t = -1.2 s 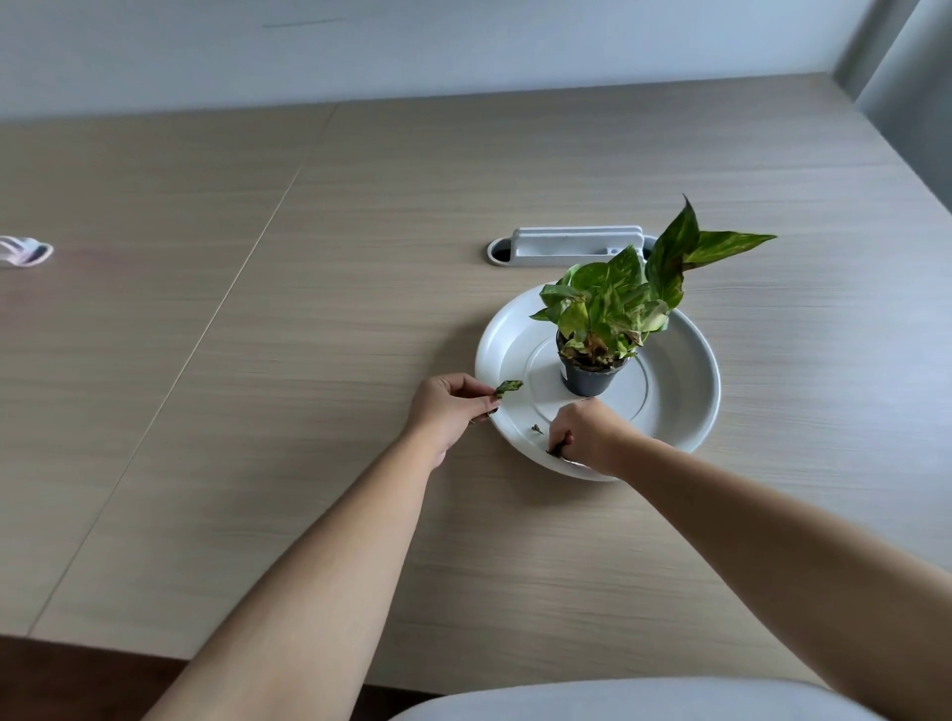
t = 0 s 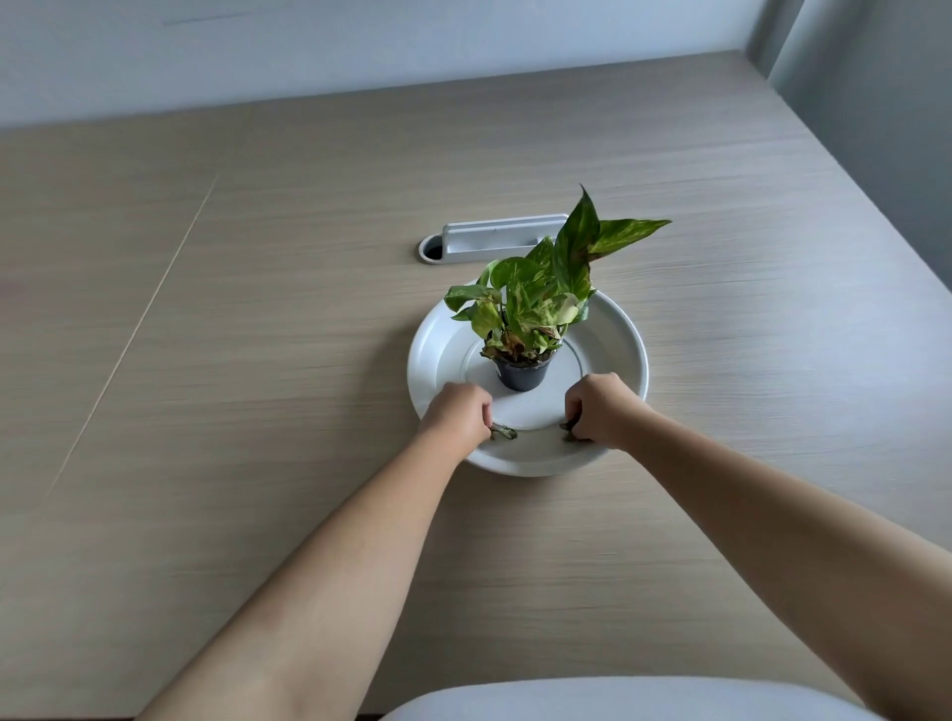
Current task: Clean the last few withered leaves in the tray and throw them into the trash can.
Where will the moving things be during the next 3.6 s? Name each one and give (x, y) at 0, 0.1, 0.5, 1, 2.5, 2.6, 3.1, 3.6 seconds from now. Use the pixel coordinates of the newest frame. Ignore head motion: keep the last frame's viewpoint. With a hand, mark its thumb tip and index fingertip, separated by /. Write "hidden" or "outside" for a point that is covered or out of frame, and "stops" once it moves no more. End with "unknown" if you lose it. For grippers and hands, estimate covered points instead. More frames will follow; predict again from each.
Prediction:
withered yellow-green leaf pieces: (503, 431) (504, 415) (489, 401) (486, 396) outside outside outside hidden
withered dark green leaf pieces: (570, 427) (567, 412) (563, 436) (561, 435) outside outside outside hidden
left hand: (475, 422)/(485, 426) (480, 421)/(488, 420) (477, 418)/(474, 410) (474, 415)/(470, 406) outside outside outside outside
right hand: (585, 422)/(571, 427) (579, 418)/(568, 414) (582, 427)/(562, 431) (569, 442)/(569, 433) outside outside outside outside

